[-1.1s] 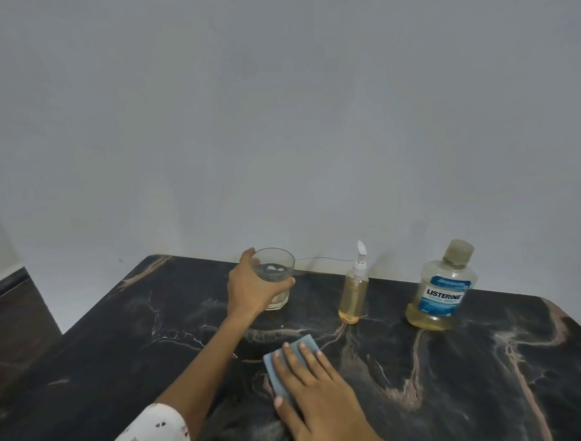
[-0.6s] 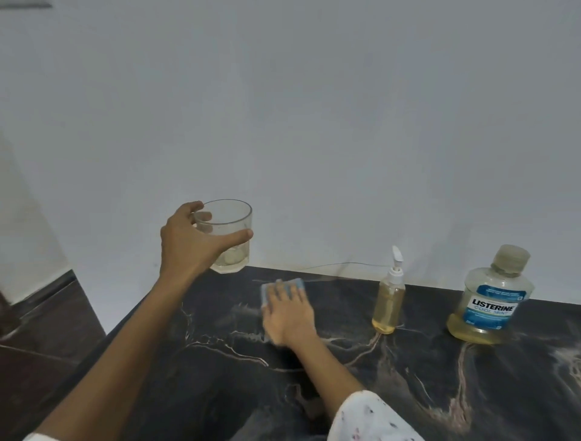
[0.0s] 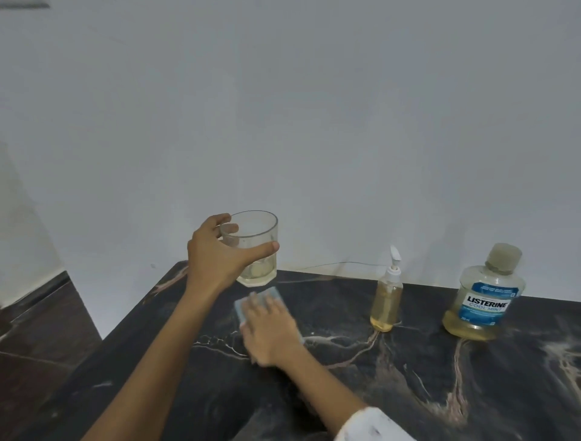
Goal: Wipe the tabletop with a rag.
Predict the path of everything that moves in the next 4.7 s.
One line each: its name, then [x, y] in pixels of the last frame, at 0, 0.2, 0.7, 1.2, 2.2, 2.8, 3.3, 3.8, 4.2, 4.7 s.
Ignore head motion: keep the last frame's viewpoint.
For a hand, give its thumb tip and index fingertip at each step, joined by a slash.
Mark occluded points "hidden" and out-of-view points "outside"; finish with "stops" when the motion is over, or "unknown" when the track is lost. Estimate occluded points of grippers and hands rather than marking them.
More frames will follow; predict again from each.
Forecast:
clear drinking glass: [252, 247] [262, 250] [289, 270] [306, 288] [308, 292] stops
folded blue rag: [264, 320] [292, 358] [294, 396] [301, 409] [211, 306] [195, 289] [250, 287] [213, 365] outside outside
left hand: [274, 243]/[230, 213] [284, 245]/[242, 213] [311, 270]/[271, 240] [329, 294]/[290, 257] [183, 295]/[168, 278] [144, 301]/[146, 293] [150, 316]/[148, 308] [148, 326]/[149, 314] outside/[200, 435] outside
right hand: [246, 314]/[251, 288] [268, 371]/[272, 337] [283, 398]/[266, 365] [290, 414]/[273, 373] [189, 309]/[191, 278] [168, 286]/[184, 262] [232, 275]/[244, 261] [188, 349]/[218, 317] outside/[234, 417] outside

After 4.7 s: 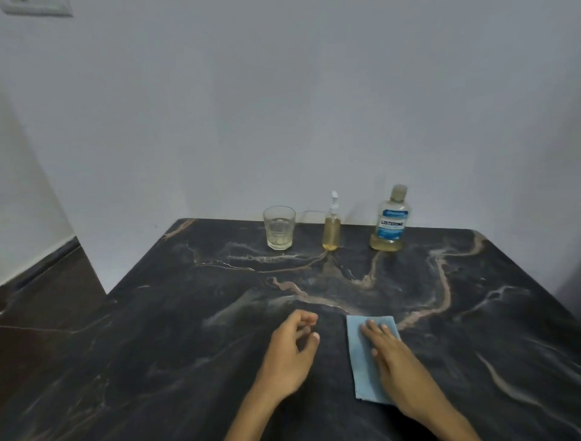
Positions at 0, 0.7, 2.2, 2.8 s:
folded blue rag: [373, 358] [385, 370] [215, 246] [213, 241]
left hand: [318, 333]/[322, 321] [356, 366]/[363, 332] [191, 252]/[205, 235] [221, 263]/[210, 244]
right hand: [372, 343]/[361, 315] [403, 385]/[400, 338] [221, 248]/[223, 236] [234, 267]/[231, 247]

